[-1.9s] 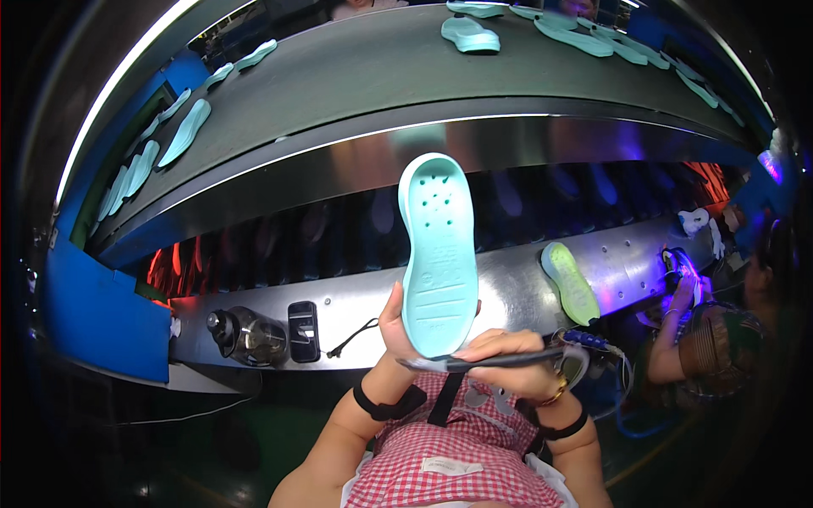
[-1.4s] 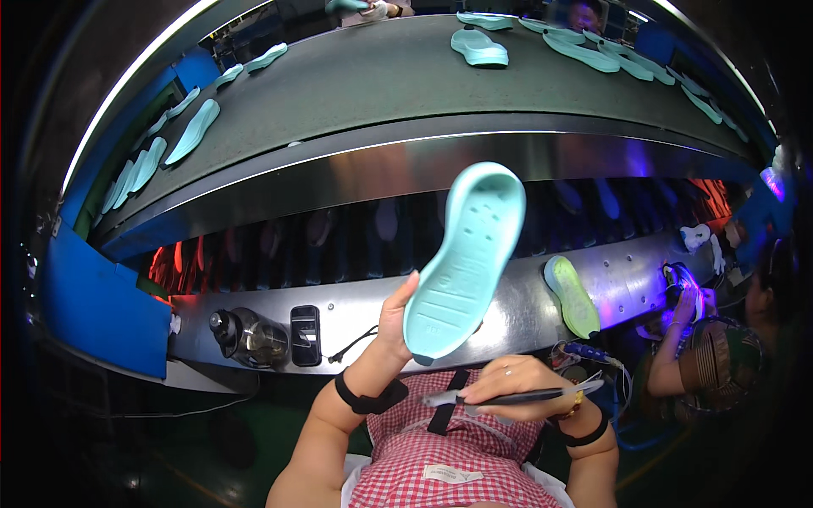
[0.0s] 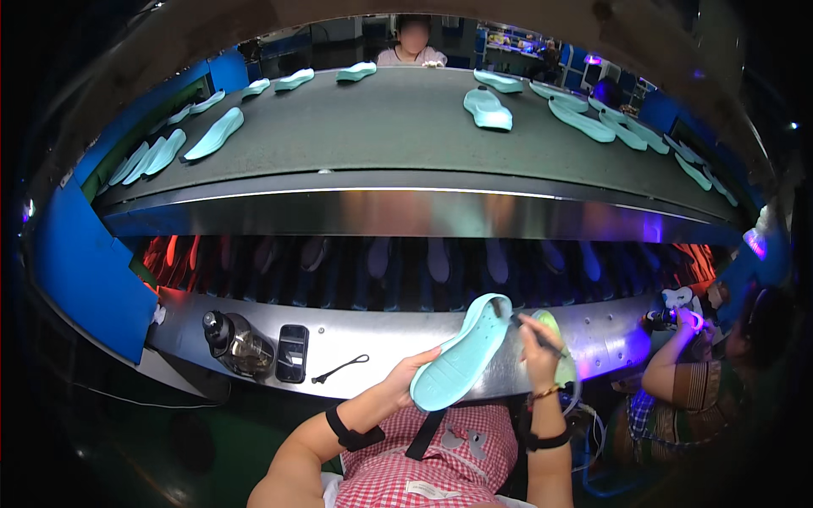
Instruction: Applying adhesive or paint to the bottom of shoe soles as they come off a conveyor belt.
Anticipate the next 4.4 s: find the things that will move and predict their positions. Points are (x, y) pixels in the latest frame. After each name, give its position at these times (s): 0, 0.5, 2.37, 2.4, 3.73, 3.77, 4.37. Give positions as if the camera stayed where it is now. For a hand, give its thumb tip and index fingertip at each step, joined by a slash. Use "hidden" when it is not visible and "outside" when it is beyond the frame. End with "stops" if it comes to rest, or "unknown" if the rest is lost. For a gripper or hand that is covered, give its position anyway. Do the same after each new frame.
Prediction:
black-handled glue brush with hose: (536, 334) (544, 377) (538, 362) stops
light blue shoe sole: (462, 353) (319, 166) (275, 121) stops
light blue shoe sole: (488, 109) (488, 109) (488, 109) (488, 109) (488, 109) (488, 109) (447, 175)
left hand: (438, 347)/(460, 348) (267, 195)/(313, 176) (405, 183)/(405, 169) (405, 183)/(405, 169) (452, 112)/(454, 100) (458, 106)/(463, 92) (426, 201)/(409, 188)
right hand: (520, 337)/(520, 326) (552, 380)/(548, 370) (543, 365)/(541, 355) stops

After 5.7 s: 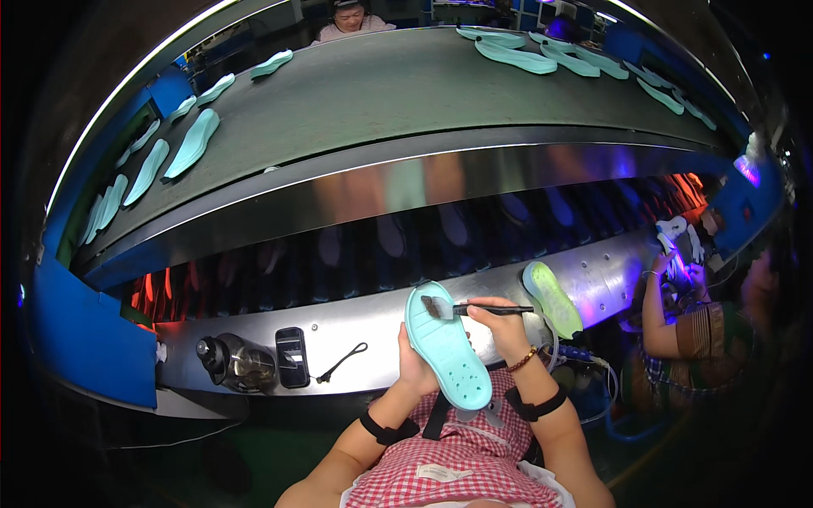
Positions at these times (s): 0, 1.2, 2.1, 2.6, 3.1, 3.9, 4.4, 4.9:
black-handled glue brush with hose: (478, 309) (488, 353) (491, 365) (518, 388) (510, 374) (491, 374) (492, 389) (491, 355)
light blue shoe sole: (446, 345) (402, 314) (449, 298) (471, 350) (443, 337) (423, 338) (411, 319) (417, 295)
left hand: (406, 321)/(455, 316) (351, 307)/(414, 286) (403, 315)/(439, 308) (442, 339)/(460, 346) (391, 328)/(420, 332) (369, 315)/(432, 300) (370, 307)/(418, 284) (376, 309)/(430, 285)
right hand: (471, 311)/(470, 302) (478, 364)/(475, 350) (481, 384)/(471, 371) (511, 397)/(497, 392) (506, 385)/(497, 372) (481, 384)/(477, 370) (487, 402)/(475, 391) (493, 365)/(485, 355)

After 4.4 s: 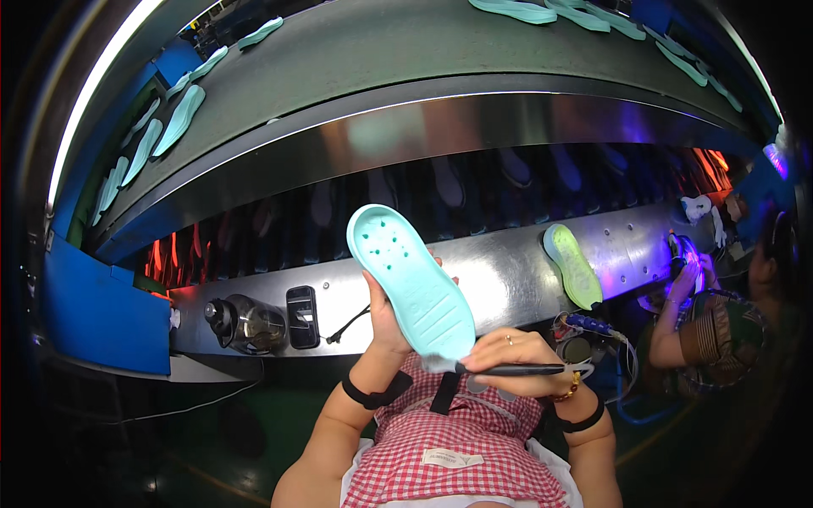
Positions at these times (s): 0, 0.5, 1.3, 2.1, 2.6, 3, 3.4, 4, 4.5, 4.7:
black-handled glue brush with hose: (493, 368) (495, 332) (493, 340) (513, 347) (544, 284) (565, 306) (558, 298) (553, 299) (570, 298) (570, 298)
light blue shoe sole: (412, 284) (417, 259) (454, 242) (469, 321) (473, 302) (341, 186) (230, 85) stops
left hand: (366, 272)/(420, 247) (370, 275)/(431, 248) (397, 280)/(440, 257) (446, 307)/(463, 306) (441, 303)/(468, 303) (279, 230)/(326, 196) (243, 93)/(251, 82) (349, 114)/(342, 98) (337, 52)/(340, 58) (393, 3)/outside
right hand: (486, 382)/(474, 370) (496, 343)/(488, 330) (483, 362)/(475, 346) (523, 355)/(502, 349) (534, 282)/(530, 271) (572, 315)/(567, 298) (563, 297)/(559, 287) (558, 302)/(554, 292) (573, 301)/(567, 292) (574, 302)/(568, 293)

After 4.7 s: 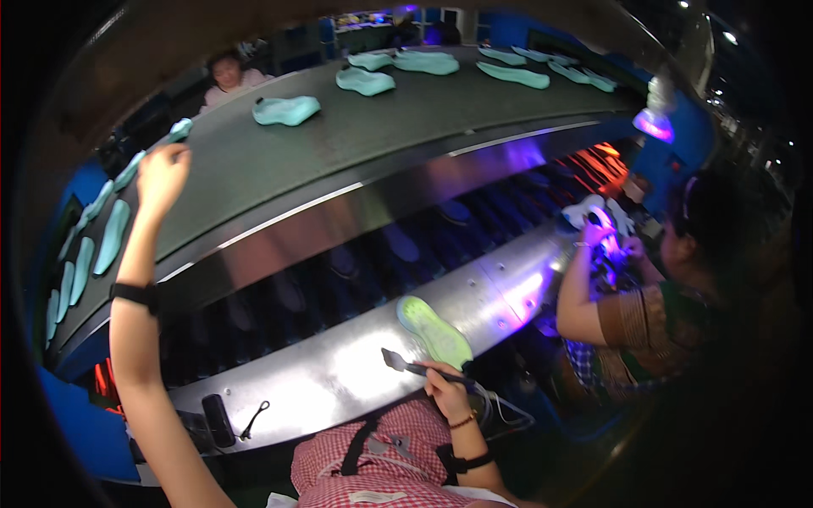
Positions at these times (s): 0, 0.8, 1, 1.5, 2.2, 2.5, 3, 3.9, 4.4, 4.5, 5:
black-handled glue brush with hose: (424, 371) (426, 340) (418, 335) (398, 357) (412, 374) (410, 376) (416, 374) stops
light blue shoe sole: (286, 110) (257, 130) (249, 137) (227, 154) (207, 305) (319, 390) hidden hidden hidden hidden hidden
light blue shoe sole: (365, 81) (323, 103) (308, 111) (262, 142) (224, 172) stops
left hand: (182, 155)/(179, 150) (336, 106)/(320, 96) (335, 103)/(320, 96) (246, 181)/(234, 169) (199, 366)/(219, 332) (314, 401)/(332, 393) unknown
right hand: (429, 373)/(422, 366) (433, 343)/(427, 338) (429, 335)/(424, 330) (405, 357)/(399, 352) (415, 374)/(411, 365) (412, 380)/(413, 369) (417, 378)/(420, 369) stops

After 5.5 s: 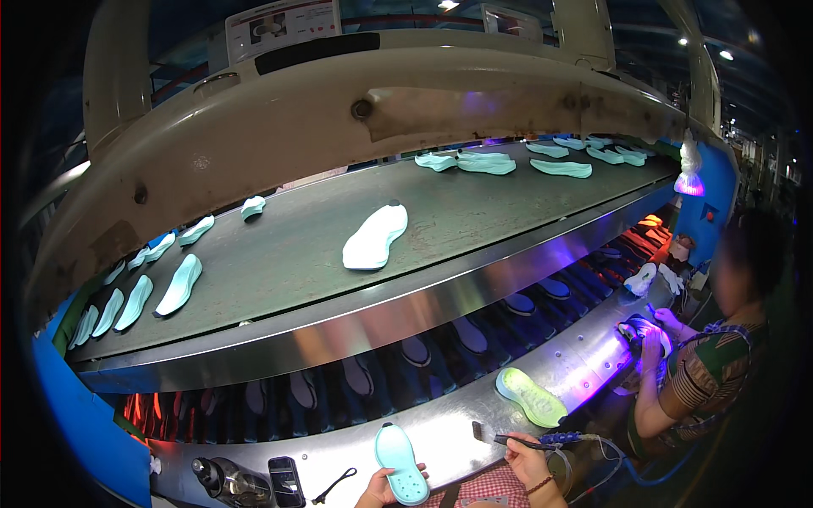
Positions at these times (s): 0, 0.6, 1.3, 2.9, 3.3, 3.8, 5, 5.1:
black-handled glue brush with hose: (509, 439) (510, 439) (508, 440) (485, 425) (460, 430) (469, 435) (477, 456) (491, 448)
light blue shoe sole: hidden hidden hidden (454, 443) (447, 439) (445, 443) (394, 416) (399, 415)
right hand: (512, 442)/(514, 436) (512, 443)/(513, 435) (511, 442)/(511, 435) (486, 429)/(481, 420) (450, 431)/(448, 421) (465, 447)/(459, 436) (478, 467)/(468, 455) (481, 463)/(470, 451)

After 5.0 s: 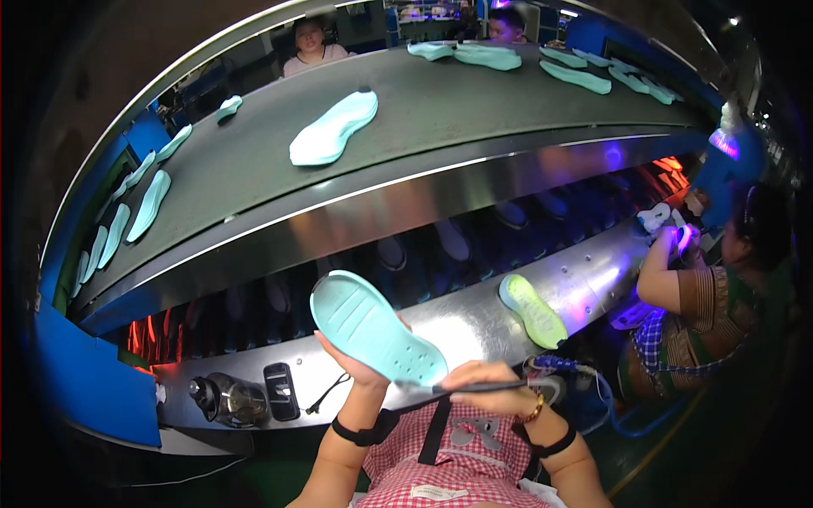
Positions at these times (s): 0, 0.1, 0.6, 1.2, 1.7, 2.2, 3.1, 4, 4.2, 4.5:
black-handled glue brush with hose: (462, 387) (479, 381) (469, 369) (483, 400) (498, 396) (484, 375) (478, 388) (480, 371) (479, 389) (484, 402)
light blue shoe sole: (375, 331) (380, 331) (420, 311) (464, 360) (441, 357) (418, 342) (399, 330) (424, 294) (426, 291) (473, 342)
left hand: (317, 333)/(375, 301) (320, 331)/(381, 301) (382, 342)/(424, 320) (433, 355)/(454, 351) (390, 349)/(419, 348) (375, 320)/(432, 318) (352, 325)/(405, 300) (382, 321)/(425, 299) (381, 316)/(422, 298) (434, 334)/(460, 334)
right hand: (462, 400)/(452, 386) (466, 397)/(455, 382) (464, 377)/(457, 365) (482, 412)/(466, 406) (497, 405)/(486, 399) (480, 385)/(475, 371) (476, 397)/(467, 384) (474, 375)/(464, 360) (471, 402)/(463, 389) (488, 409)/(469, 403)

